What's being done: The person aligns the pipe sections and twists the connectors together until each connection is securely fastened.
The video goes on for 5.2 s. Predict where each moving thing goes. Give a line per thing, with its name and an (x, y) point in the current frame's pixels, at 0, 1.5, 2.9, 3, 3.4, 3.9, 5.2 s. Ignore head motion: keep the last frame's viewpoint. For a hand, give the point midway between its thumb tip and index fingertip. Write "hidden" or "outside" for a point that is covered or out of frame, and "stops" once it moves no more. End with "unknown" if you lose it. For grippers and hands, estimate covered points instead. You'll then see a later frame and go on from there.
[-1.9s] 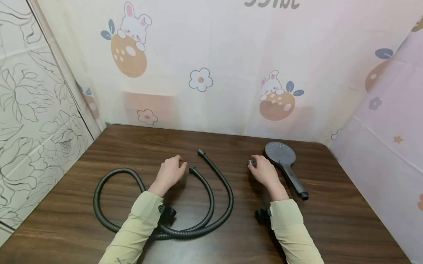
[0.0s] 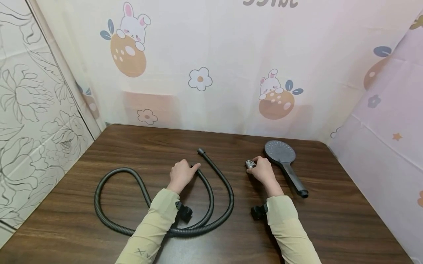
small chrome valve connector: (250, 164) (248, 161) (240, 157) (240, 156) (237, 156) (232, 154) (221, 152)
left hand: (200, 168) (201, 158) (201, 149) (201, 148) (206, 152) (213, 156) (219, 158)
right hand: (257, 166) (252, 161) (245, 157) (244, 157) (240, 154) (238, 151) (230, 149)

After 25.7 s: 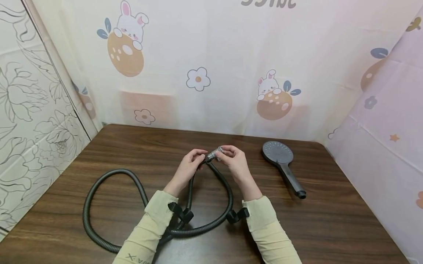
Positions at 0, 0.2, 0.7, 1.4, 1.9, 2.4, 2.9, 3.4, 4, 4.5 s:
small chrome valve connector: (215, 153) (215, 153) (215, 153) (214, 154) (214, 155) (212, 157) (210, 162) (209, 166) (208, 170) (208, 174)
left hand: (212, 154) (212, 154) (213, 154) (214, 161) (214, 162) (211, 162) (209, 169) (207, 171) (204, 173) (203, 175)
right hand: (224, 150) (224, 150) (224, 150) (223, 151) (222, 152) (220, 155) (220, 160) (219, 163) (218, 168) (218, 171)

